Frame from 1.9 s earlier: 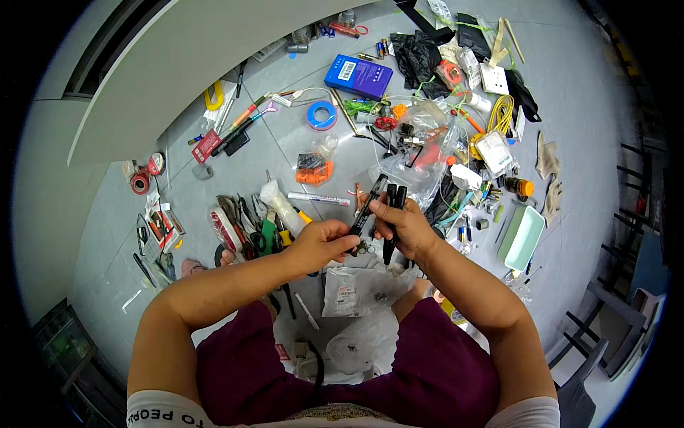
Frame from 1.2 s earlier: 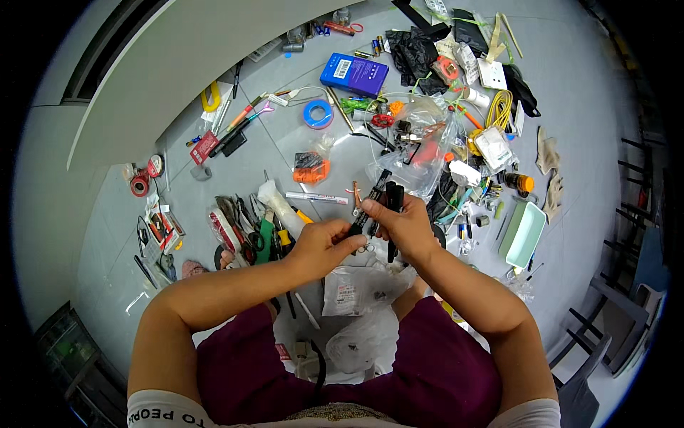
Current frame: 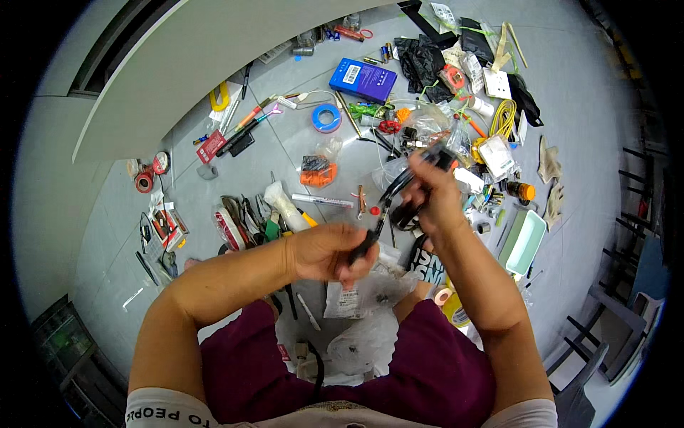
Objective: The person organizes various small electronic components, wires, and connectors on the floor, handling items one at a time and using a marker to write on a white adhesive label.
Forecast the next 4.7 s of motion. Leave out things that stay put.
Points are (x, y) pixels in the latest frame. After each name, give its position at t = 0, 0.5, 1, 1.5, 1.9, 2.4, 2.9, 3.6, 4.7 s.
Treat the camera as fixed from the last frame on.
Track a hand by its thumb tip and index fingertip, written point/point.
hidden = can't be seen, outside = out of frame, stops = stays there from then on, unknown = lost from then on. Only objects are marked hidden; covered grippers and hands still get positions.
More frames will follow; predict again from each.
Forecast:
black marker with white lettering: (404, 180) (442, 158) (410, 169) (416, 185) (405, 191) (407, 205) (409, 174) (400, 195) (554, 267)
bunch of black markers: (422, 193) (459, 177) (431, 188) (451, 205) (436, 220) (435, 235) (443, 190) (411, 216) (537, 262)
small bag of orange connectors: (318, 170) (318, 170) (326, 169) (348, 178) (359, 184) (363, 184) (340, 163) (330, 167) (330, 167)
left hand: (360, 229)/(372, 256) (340, 207)/(341, 225) (317, 188)/(312, 162) (336, 182)/(361, 174) (348, 184)/(378, 184) (350, 187)/(377, 184) (356, 197)/(345, 179) (375, 221)/(362, 214) (429, 279)/(425, 258)
right hand: (416, 156)/(415, 167) (459, 143)/(454, 146) (423, 156)/(422, 161) (409, 187)/(421, 177) (388, 201)/(406, 181) (389, 210)/(408, 192) (418, 165)/(419, 168) (395, 184)/(396, 190) (536, 231)/(545, 225)

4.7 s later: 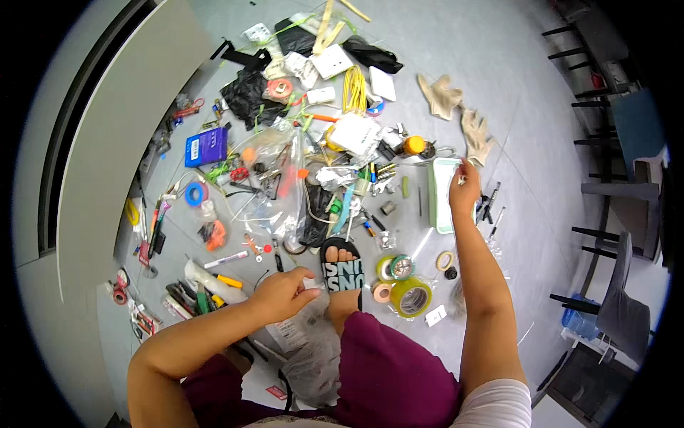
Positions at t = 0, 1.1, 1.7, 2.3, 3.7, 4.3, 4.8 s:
large clear plastic bag: (274, 187) (283, 220) (276, 253) (293, 269) (178, 253) (249, 221) (509, 218)
left hand: (315, 294)/(309, 275) (274, 240)/(269, 239) (248, 242)/(230, 229) (269, 258)/(259, 244) (137, 254)/(141, 245) (239, 240)/(273, 231) (290, 262)/(291, 258)
right hand: (454, 175)/(461, 163) (305, 190)/(307, 183) (303, 246)/(299, 239) (293, 235)/(300, 220) (258, 211)/(260, 187) (281, 255)/(273, 231) (506, 220)/(513, 203)

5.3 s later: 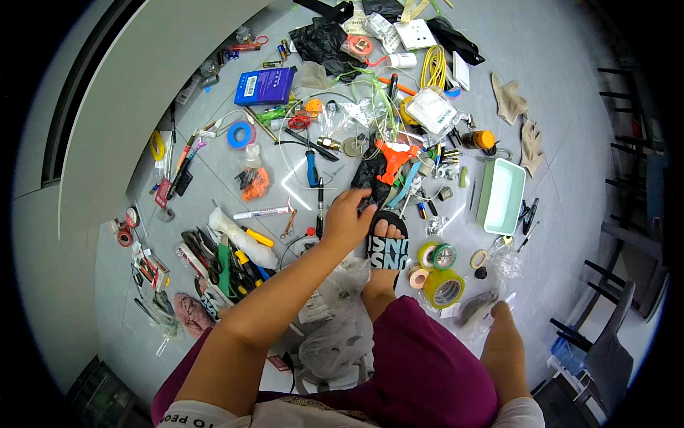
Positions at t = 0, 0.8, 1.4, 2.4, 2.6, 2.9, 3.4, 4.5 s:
large clear plastic bag: (486, 310) (504, 301) stops
orange three-armed plastic tool: (394, 158) (383, 174) (397, 206) (418, 215) (505, 212) (530, 236) (525, 242) (525, 242)
blue-handled screwdriver: (311, 166) (311, 166) (311, 166) (311, 166) (311, 166) (311, 166) (309, 164) (256, 263)
left hand: (372, 208)/(366, 190) (358, 193)/(369, 192) (376, 199)/(381, 191) (397, 213)/(401, 214) (393, 219)/(392, 217) (374, 217)/(368, 212) (320, 177)/(303, 174) (257, 267)/(247, 276)
right hand: (496, 304)/(498, 303) (446, 191)/(452, 177) (421, 196)/(416, 176) (430, 223)/(423, 217) (499, 224)/(497, 223) (526, 240)/(528, 240) (405, 206)/(402, 201) (333, 211)/(330, 199)

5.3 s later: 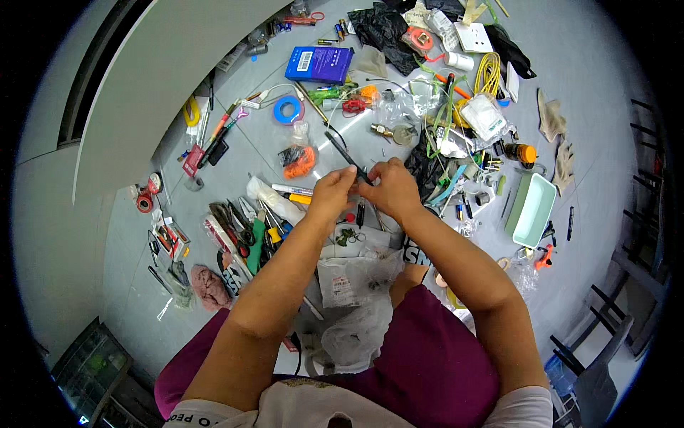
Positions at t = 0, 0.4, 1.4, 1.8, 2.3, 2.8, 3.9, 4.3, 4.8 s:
slim black pen: (349, 158) (394, 214) (439, 182) (429, 199) (431, 213) (453, 212) (478, 223) (482, 222) (475, 228)
pale wooden tongs: hidden hidden (431, 191) (431, 191) (431, 191) (438, 183) (442, 203) stops
left hand: (354, 170)/(356, 175) (394, 223)/(388, 224) (395, 201)/(387, 188) (374, 189)/(368, 186) (383, 209)/(377, 195) (420, 193)/(419, 184) (429, 218)/(418, 215) stops
right hand: (365, 186)/(377, 177) (398, 208)/(405, 223) (432, 203)/(426, 191) (414, 202)/(418, 195) (421, 209)/(425, 204) (445, 203)/(446, 195) (461, 206)/(457, 209) (465, 203)/(460, 209) (457, 209)/(454, 217)

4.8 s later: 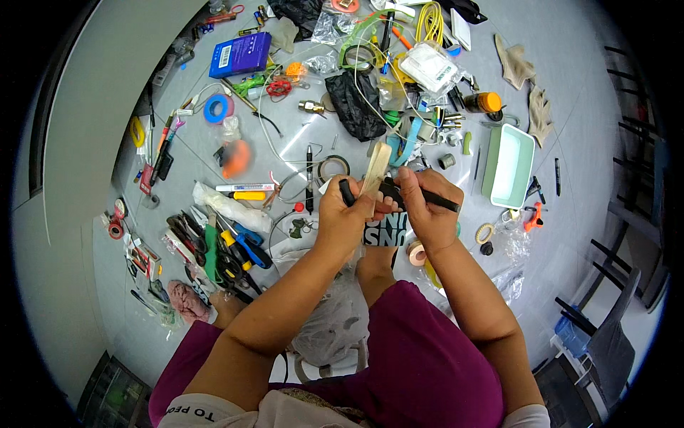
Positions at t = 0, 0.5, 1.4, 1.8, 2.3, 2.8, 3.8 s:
slim black pen: (424, 195) (422, 198) (404, 181) (395, 191) (379, 206) (366, 221) (367, 220)
pale wooden tongs: (376, 171) (374, 165) (368, 155) stops
plastic mailer with white labels: (320, 270) (320, 270) (320, 270) (320, 270) (328, 255) (323, 247) (327, 249)
left hand: (371, 190)/(357, 192) (370, 186)/(354, 189) (321, 177)/(325, 178) (319, 227)/(314, 218) (335, 240)/(317, 241) (325, 226)/(326, 231) (325, 228)/(327, 233)
right hand: (399, 176)/(400, 186) (399, 176)/(402, 187) (407, 162)/(397, 175) (383, 177)/(379, 194) (360, 202)/(365, 215) (343, 220)/(347, 220) (345, 219)/(348, 218)

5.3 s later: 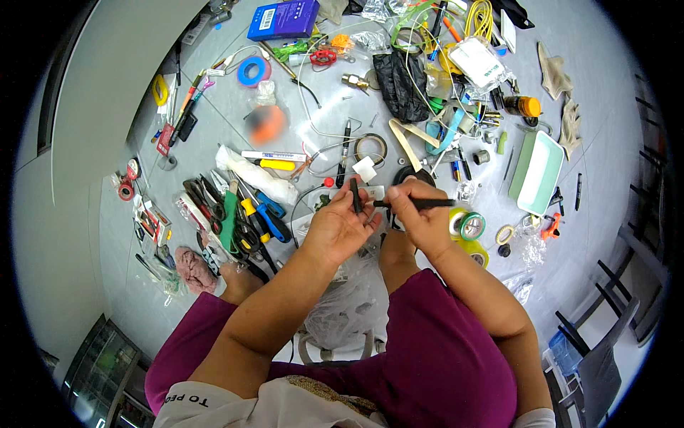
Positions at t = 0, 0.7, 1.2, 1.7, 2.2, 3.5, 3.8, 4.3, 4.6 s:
slim black pen: (417, 203) (406, 201) (391, 193) (336, 211) (284, 269) (307, 288) stops
black pen with silver band: (344, 153) (344, 153) (344, 153) (344, 153) (344, 153) (361, 159) (419, 130) (444, 175) (448, 173)
plastic mailer with white labels: (344, 257) (344, 257) (344, 257) (344, 257) (344, 257) (344, 257) (344, 257) (344, 257) (348, 234)
left hand: (349, 189)/(357, 182) (358, 196)/(375, 193) (361, 199)/(369, 203) (326, 205)/(325, 205) (288, 257)/(280, 250) (352, 168)/(348, 185) (346, 140)/(355, 150) (332, 166)/(316, 147) (362, 205)/(352, 189)
right hand: (390, 193)/(390, 199) (405, 185)/(397, 198) (438, 159)/(411, 169) (397, 179)/(382, 200) (381, 188)/(369, 190) (367, 196)/(361, 178) (414, 133)/(413, 126) (469, 131)/(457, 152) (470, 130)/(453, 129)

